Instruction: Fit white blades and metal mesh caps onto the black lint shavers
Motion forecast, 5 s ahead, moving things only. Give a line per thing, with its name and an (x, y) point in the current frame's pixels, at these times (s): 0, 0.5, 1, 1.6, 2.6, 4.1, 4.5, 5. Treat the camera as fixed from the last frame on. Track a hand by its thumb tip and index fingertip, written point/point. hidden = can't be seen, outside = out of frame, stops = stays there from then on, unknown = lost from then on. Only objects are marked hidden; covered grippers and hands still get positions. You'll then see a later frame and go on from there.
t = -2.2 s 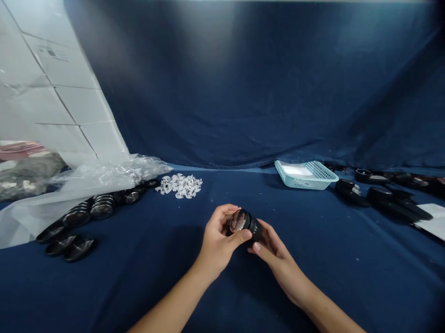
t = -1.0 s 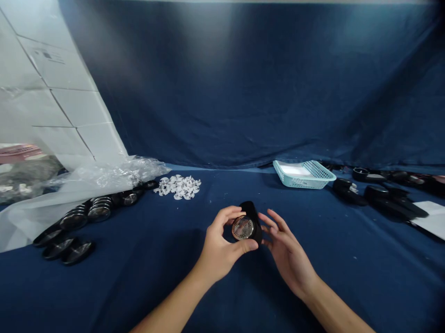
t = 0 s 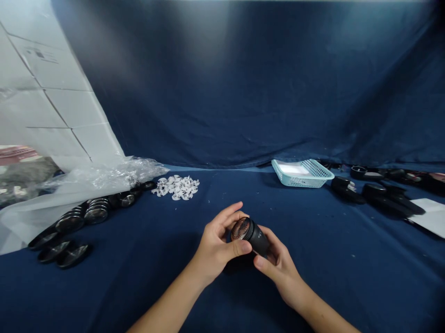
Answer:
black lint shaver with metal mesh cap: (253, 239) (253, 239) (258, 241) (258, 239) (269, 275) (269, 285) (267, 281) (264, 280)
left hand: (252, 247)/(242, 205) (253, 246)/(245, 209) (257, 244)/(245, 214) (259, 247)/(248, 217) (264, 284)/(259, 229) (255, 300)/(266, 254) (261, 296)/(263, 246) (260, 286)/(260, 241)
right hand: (255, 259)/(251, 229) (256, 256)/(249, 230) (262, 231)/(255, 225) (259, 236)/(256, 221) (259, 237)/(249, 276) (249, 249)/(238, 291) (254, 242)/(241, 281) (256, 240)/(233, 272)

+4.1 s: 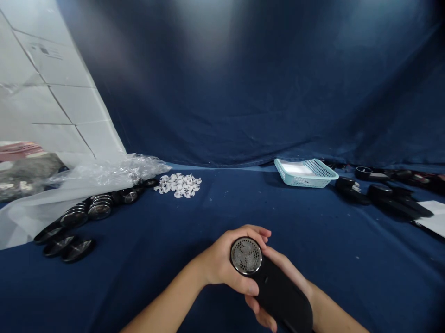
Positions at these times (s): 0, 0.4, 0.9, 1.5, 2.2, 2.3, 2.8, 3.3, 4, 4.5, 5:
black lint shaver with metal mesh cap: (271, 285) (269, 281) (266, 280) (266, 279) (264, 278) (264, 278) (262, 278) (262, 278) (260, 277) (260, 277) (258, 261)
left hand: (258, 300)/(269, 254) (263, 296)/(266, 245) (262, 285)/(263, 240) (266, 283)/(262, 238) (265, 273)/(259, 234) (264, 272)/(258, 234) (263, 273)/(258, 233) (264, 272)/(258, 233) (266, 271)/(257, 232) (266, 268)/(258, 232) (265, 248)/(254, 220)
right hand: (251, 248)/(240, 290) (256, 241)/(243, 280) (258, 239)/(235, 270) (247, 257)/(235, 261) (249, 252)/(236, 248) (250, 250)/(237, 247) (253, 245)/(243, 241) (253, 245)/(242, 242) (258, 238)/(238, 250) (262, 234)/(236, 252) (266, 231)/(247, 237)

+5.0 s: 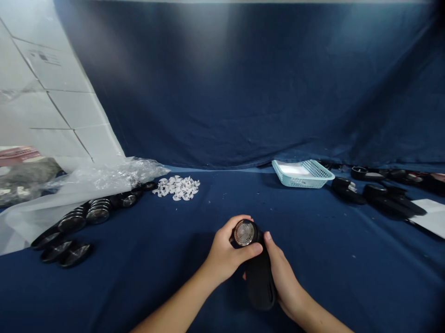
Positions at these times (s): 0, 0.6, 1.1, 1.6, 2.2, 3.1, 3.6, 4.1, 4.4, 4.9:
black lint shaver with metal mesh cap: (256, 262) (258, 249) (259, 261) (258, 266) (256, 269) (257, 266) (253, 249) (250, 244) (263, 241) (262, 240)
left hand: (262, 249)/(252, 221) (258, 243)/(249, 214) (257, 254)/(244, 228) (255, 255)/(243, 231) (256, 258)/(242, 231) (251, 246)/(240, 229) (240, 226)/(236, 217) (239, 222)/(239, 212) (244, 229)/(241, 213) (243, 228)/(238, 213)
right hand: (264, 232)/(246, 238) (265, 228)/(254, 225) (259, 236)/(248, 238) (259, 241)/(247, 243) (258, 240)/(245, 245) (259, 235)/(246, 253) (260, 232)/(243, 238) (260, 235)/(248, 235) (269, 227)/(254, 236) (268, 225)/(250, 236)

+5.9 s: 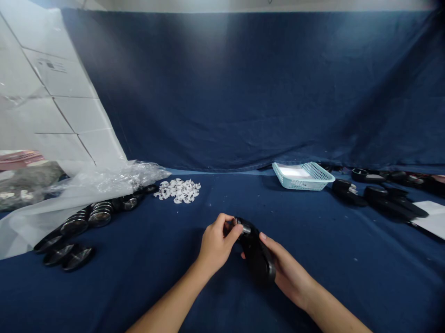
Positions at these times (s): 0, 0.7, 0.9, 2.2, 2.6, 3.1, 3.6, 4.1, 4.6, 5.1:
black lint shaver with metal mesh cap: (254, 249) (254, 250) (257, 249) (261, 270) (260, 270) (261, 268) (259, 237) (249, 227) (250, 234) (240, 241)
left hand: (239, 225)/(236, 224) (240, 226)/(236, 221) (243, 231)/(238, 219) (255, 270)/(251, 229) (258, 277)/(254, 234) (258, 261)/(254, 235) (251, 236)/(246, 217) (238, 219)/(239, 216) (241, 224)/(238, 210) (232, 218)/(230, 215)
right hand: (261, 235)/(247, 237) (261, 235)/(249, 232) (262, 235)/(249, 238) (257, 240)/(242, 265) (254, 241)/(242, 267) (256, 240)/(240, 263) (263, 232)/(260, 218) (254, 240)/(252, 224) (261, 250)/(255, 222) (250, 250)/(247, 232)

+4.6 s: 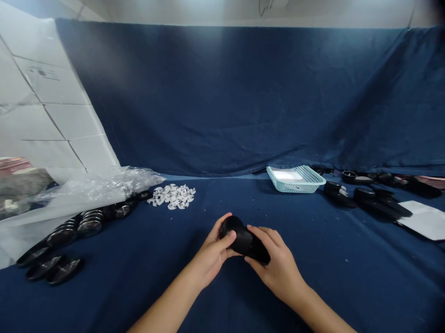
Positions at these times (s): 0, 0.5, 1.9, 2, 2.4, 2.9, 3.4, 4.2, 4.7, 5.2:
black lint shaver with metal mesh cap: (243, 240) (234, 247) (243, 244) (243, 244) (243, 233) (243, 229) (241, 228) (250, 232) stops
left hand: (234, 230)/(232, 215) (225, 223)/(224, 220) (237, 234)/(229, 227) (237, 235)/(229, 227) (239, 245)/(234, 230) (236, 242)/(237, 236) (238, 231)/(237, 235) (251, 267)/(252, 236) (249, 254)/(248, 231) (253, 259)/(251, 237)
right hand: (255, 255)/(248, 227) (244, 256)/(241, 237) (249, 257)/(248, 233) (250, 256)/(249, 231) (259, 244)/(256, 220) (253, 238)/(250, 229) (250, 243)/(249, 225) (256, 234)/(249, 228) (257, 232)/(249, 232) (257, 234)/(244, 234)

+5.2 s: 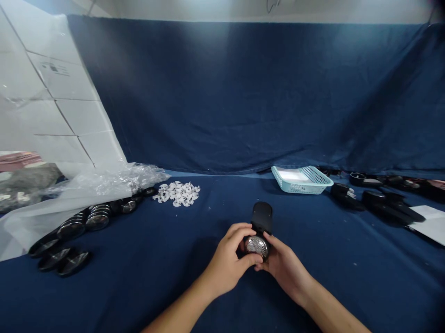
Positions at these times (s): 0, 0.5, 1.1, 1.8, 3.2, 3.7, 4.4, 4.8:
black lint shaver with metal mesh cap: (259, 231) (263, 233) (258, 239) (257, 244) (258, 247) (255, 253) (250, 252) (250, 228)
left hand: (260, 259)/(258, 236) (264, 267)/(260, 231) (267, 273)/(259, 241) (277, 299)/(257, 226) (242, 230)/(240, 212) (242, 230)/(240, 221) (242, 227)/(240, 228) (236, 222)/(236, 227)
right hand: (263, 233)/(250, 233) (267, 230)/(256, 235) (265, 232)/(250, 248) (263, 236)/(248, 240) (263, 240)/(252, 234) (260, 244)/(248, 244) (258, 240)/(252, 245) (276, 222)/(261, 232)

